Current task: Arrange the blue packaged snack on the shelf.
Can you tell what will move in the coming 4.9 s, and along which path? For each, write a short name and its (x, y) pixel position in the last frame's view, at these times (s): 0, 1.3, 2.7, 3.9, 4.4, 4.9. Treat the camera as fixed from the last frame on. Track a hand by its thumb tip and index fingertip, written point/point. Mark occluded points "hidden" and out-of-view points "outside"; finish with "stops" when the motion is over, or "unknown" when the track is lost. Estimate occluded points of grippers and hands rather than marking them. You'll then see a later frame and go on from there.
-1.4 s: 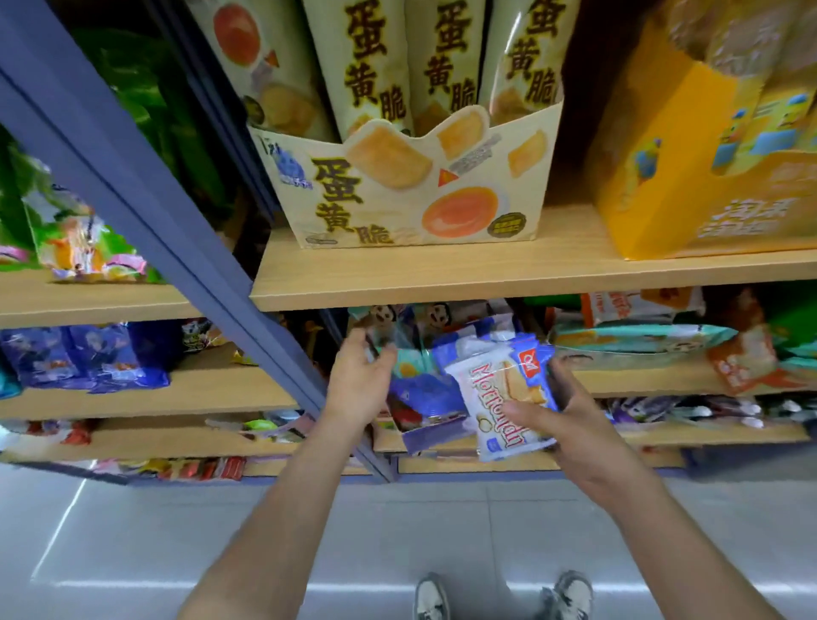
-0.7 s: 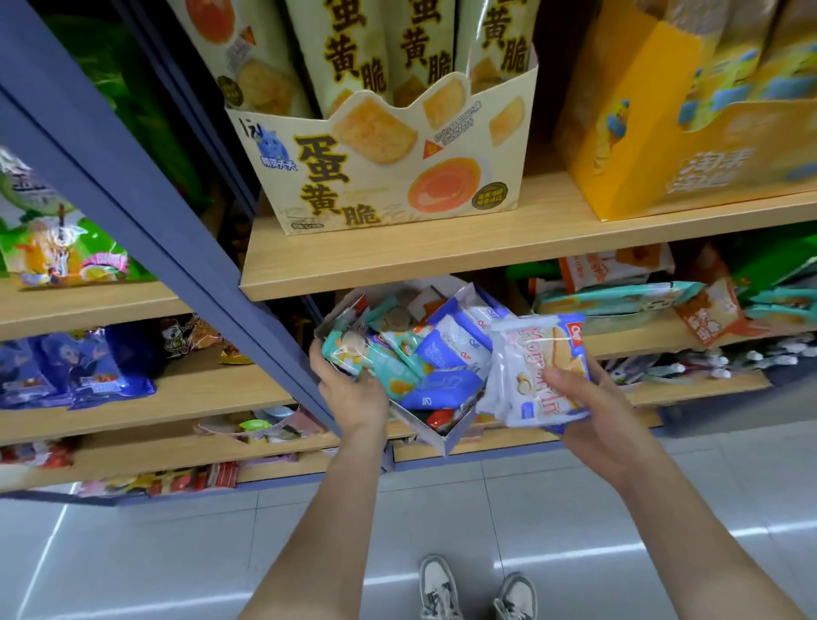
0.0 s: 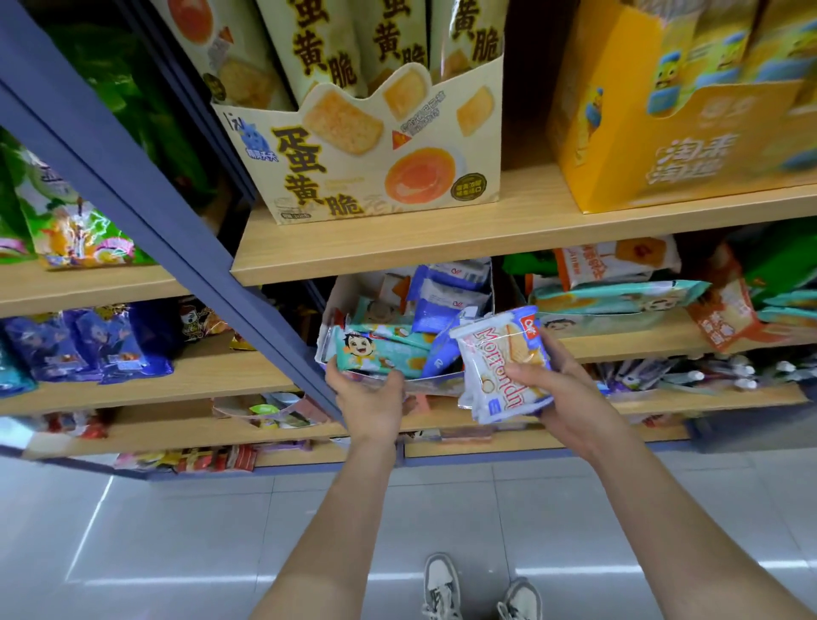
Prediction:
bunch of blue and white wafer packs: (502, 366) (472, 381) (466, 382) (453, 384) (432, 345) (382, 316)
light blue cartoon snack pack: (380, 352) (388, 343) (319, 353) (513, 348) (491, 320) (420, 311)
light blue cartoon snack pack: hidden hidden (362, 309) (379, 314) (286, 344) (338, 439)
left hand: (401, 371)/(347, 350) (368, 338)/(346, 346) (293, 343)/(282, 336) (345, 305)/(348, 308) (238, 328)/(237, 308) (332, 369)/(351, 299)
right hand: (502, 376)/(503, 330) (444, 403)/(491, 344) (441, 414)/(467, 353) (427, 404)/(460, 368) (401, 352)/(439, 328) (337, 290)/(386, 319)

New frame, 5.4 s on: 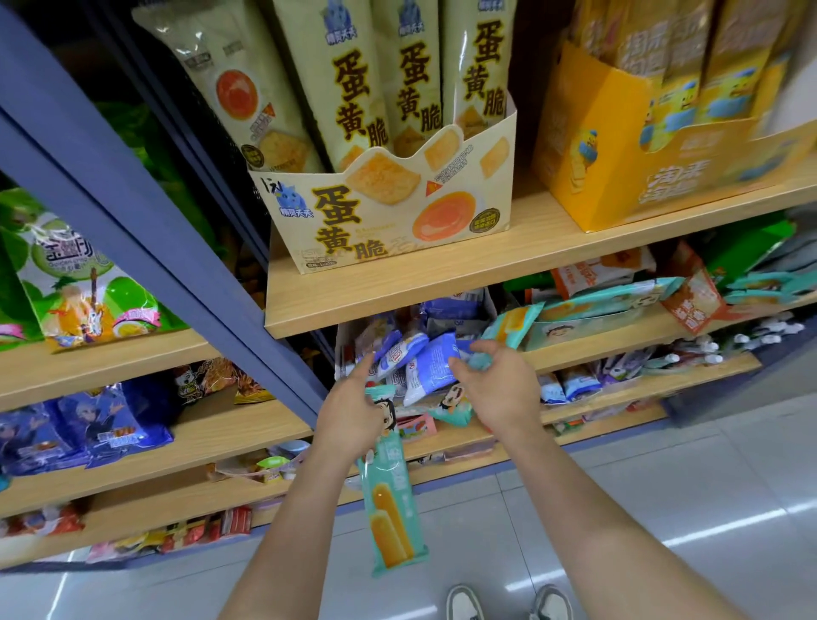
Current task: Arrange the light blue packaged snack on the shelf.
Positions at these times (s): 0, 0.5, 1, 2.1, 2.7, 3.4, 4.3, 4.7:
light blue cartoon snack pack: (488, 358) (508, 376) (582, 389) (813, 343) outside outside (721, 373) (691, 378)
light blue cartoon snack pack: (387, 479) (412, 495) (476, 423) (700, 493) outside outside (720, 380) (691, 384)
light blue cardboard snack box: (597, 313) (597, 313) (597, 313) (597, 313) (597, 313) (597, 313) (590, 320) (587, 350)
left hand: (361, 404)/(369, 346) (404, 416)/(442, 377) (468, 334)/(475, 309) (704, 390)/(717, 388) outside outside (569, 344)/(576, 336) (594, 390)/(606, 378)
right hand: (454, 356)/(473, 347) (501, 370)/(490, 353) (574, 383)/(566, 348) outside/(797, 337) outside outside (737, 359)/(714, 356) (711, 359)/(675, 350)

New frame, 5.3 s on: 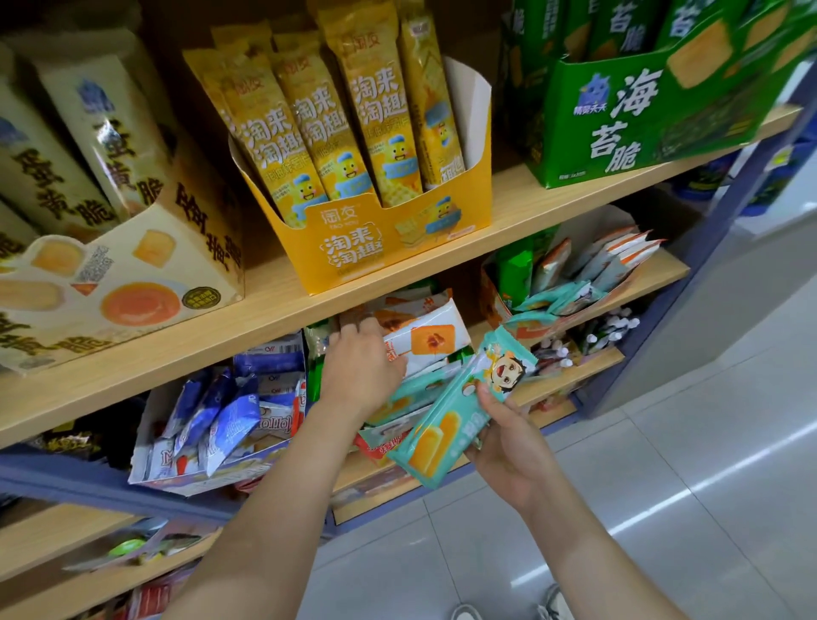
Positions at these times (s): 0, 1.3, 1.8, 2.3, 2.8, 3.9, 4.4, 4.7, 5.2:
light blue cartoon snack pack: (462, 407) (593, 436) (708, 401) (720, 309) (676, 285) (688, 250) (689, 257) (683, 268) (674, 284)
light blue cartoon snack pack: (465, 412) (588, 439) (705, 405) (717, 313) (676, 288) (688, 252) (689, 260) (683, 270) (674, 286)
white and orange snack packs: (419, 343) (510, 390) (679, 337) (641, 246) (612, 251) (667, 222) (636, 234) (631, 249) (618, 251)
left hand: (403, 353)/(375, 332) (507, 414)/(496, 393) (717, 358)/(669, 331) (636, 299)/(647, 255) (587, 304)/(618, 258) (661, 245)/(663, 208) (611, 231)/(600, 230) (627, 249)/(602, 232) (619, 255)/(589, 261)
right hand: (474, 388)/(461, 377) (594, 389)/(610, 349) (697, 331)/(671, 337) (705, 277)/(688, 274) (662, 279)/(651, 241) (667, 248)/(662, 245) (666, 256)/(661, 256) (658, 261)/(655, 259) (651, 267)/(653, 251)

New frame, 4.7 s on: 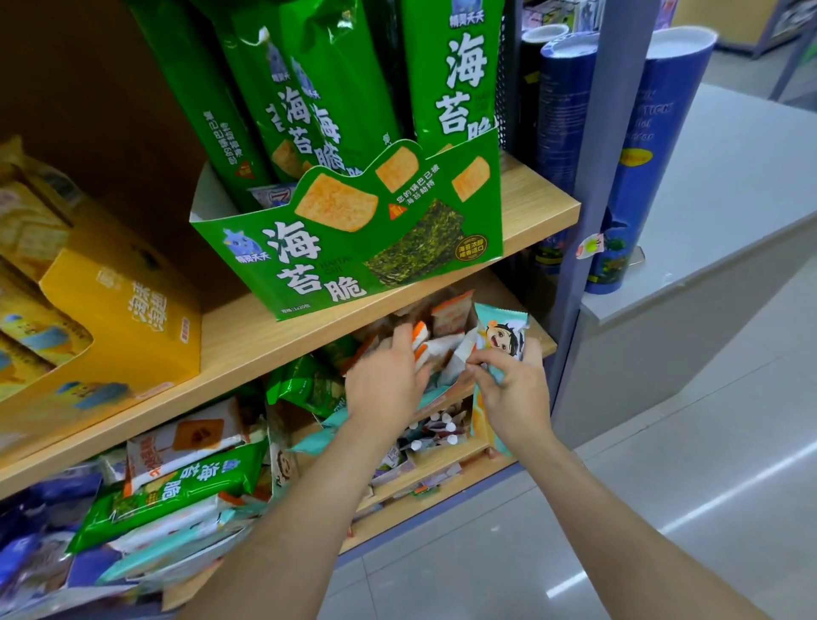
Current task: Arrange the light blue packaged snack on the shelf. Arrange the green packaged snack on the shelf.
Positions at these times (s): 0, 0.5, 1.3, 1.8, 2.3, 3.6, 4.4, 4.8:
light blue cartoon snack pack: (498, 373) (481, 396) (442, 464) (184, 575) (157, 613) (185, 516) (101, 590) outside
light blue cartoon snack pack: (498, 376) (481, 399) (437, 467) (181, 581) (154, 617) (188, 524) (101, 593) outside
green seaweed snack pack: (170, 493) (170, 493) (170, 493) (170, 493) (195, 480) (67, 600) (135, 576) outside
left hand: (430, 355)/(405, 335) (439, 353)/(413, 357) (360, 418)/(363, 393) outside/(176, 596) (91, 545)/(101, 484) outside outside outside
right hand: (472, 365)/(467, 363) (464, 371)/(453, 360) (434, 432)/(430, 419) (204, 552)/(287, 466) (162, 574)/(148, 535) (193, 500)/(173, 484) outside/(71, 569) outside

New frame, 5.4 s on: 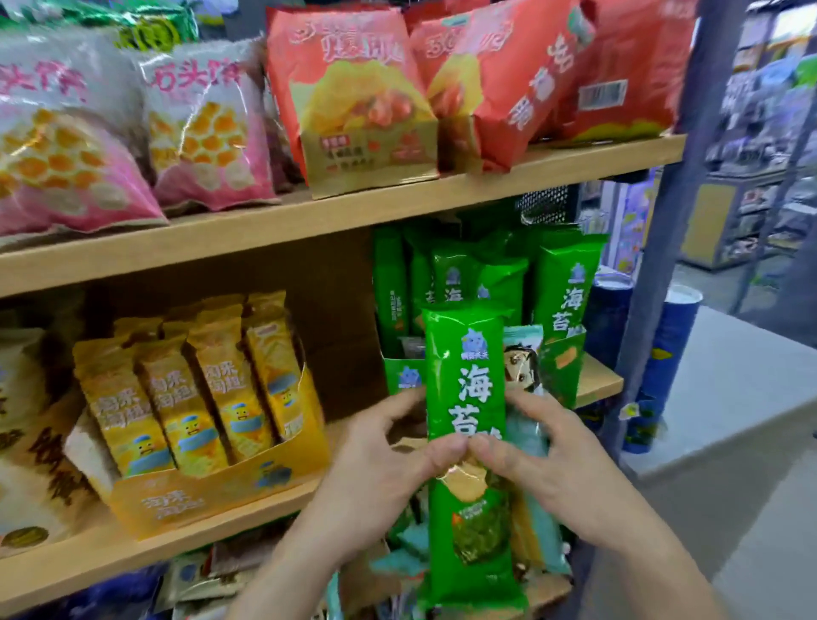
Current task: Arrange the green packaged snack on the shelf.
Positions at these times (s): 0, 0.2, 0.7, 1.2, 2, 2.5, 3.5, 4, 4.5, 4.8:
light blue cartoon snack pack: (530, 441) (605, 408) (629, 402) (615, 405) (600, 419) (564, 439) outside outside outside outside
light blue cartoon snack pack: (530, 444) (605, 410) (629, 404) (615, 408) (600, 422) (564, 442) outside outside outside outside
green seaweed snack pack: (468, 454) (553, 402) (588, 371) (569, 378) (555, 394) (517, 421) outside outside outside outside
green seaweed snack display box: (492, 377) (492, 377) (497, 416) (486, 418) (459, 401) stops
pair of blue and white wafer packs: (412, 346) (412, 346) (412, 346) (456, 370) (455, 341) (275, 450) outside outside outside outside
left hand: (476, 437)/(470, 402) (441, 358)/(440, 332) (462, 366)/(466, 371) (442, 394)/(460, 370) (439, 357)/(442, 331) (280, 482)/(268, 451) outside outside outside outside
right hand: (466, 453)/(454, 393) (530, 404)/(543, 357) (579, 369)/(580, 345) (565, 381)/(562, 357) (543, 392)/(545, 364) (497, 454)/(513, 394) outside outside outside outside

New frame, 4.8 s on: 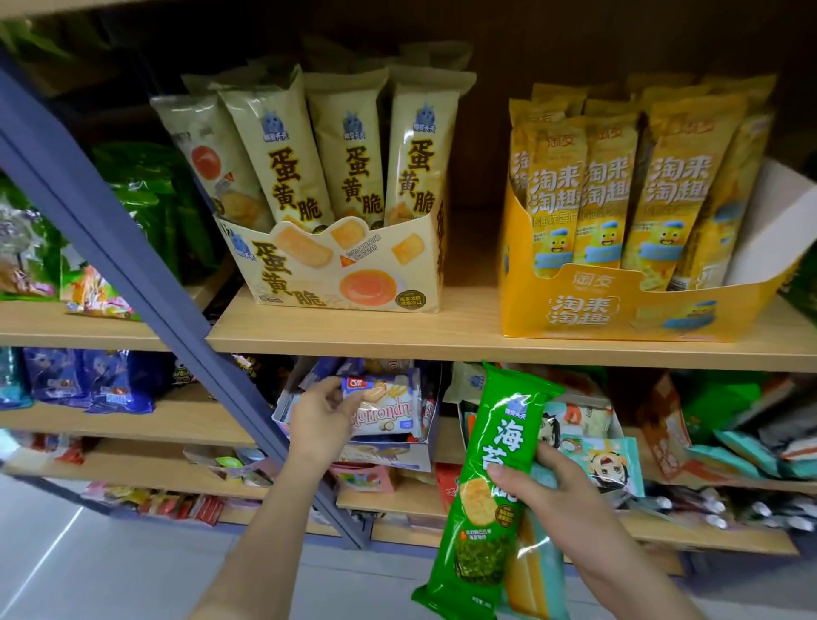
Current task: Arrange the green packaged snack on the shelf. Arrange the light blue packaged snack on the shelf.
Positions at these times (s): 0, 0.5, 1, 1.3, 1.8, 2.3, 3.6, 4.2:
light blue cartoon snack pack: (536, 537) (505, 540) (536, 537) (669, 484) outside outside outside (783, 591)
light blue cartoon snack pack: (536, 539) (505, 543) (536, 539) (669, 487) outside outside outside (778, 558)
green seaweed snack pack: (489, 496) (473, 490) (486, 494) (558, 442) (728, 197) outside outside outside
pair of blue and white wafer packs: (380, 403) (398, 386) stops
left hand: (357, 390)/(349, 395) (299, 384)/(290, 391) (513, 526)/(485, 454) (584, 492)/(532, 402) outside/(779, 223) outside outside (704, 582)/(710, 498)
right hand: (489, 464)/(494, 441) (473, 469)/(476, 450) (500, 487)/(488, 436) (620, 445)/(604, 393) outside outside outside outside/(756, 494)

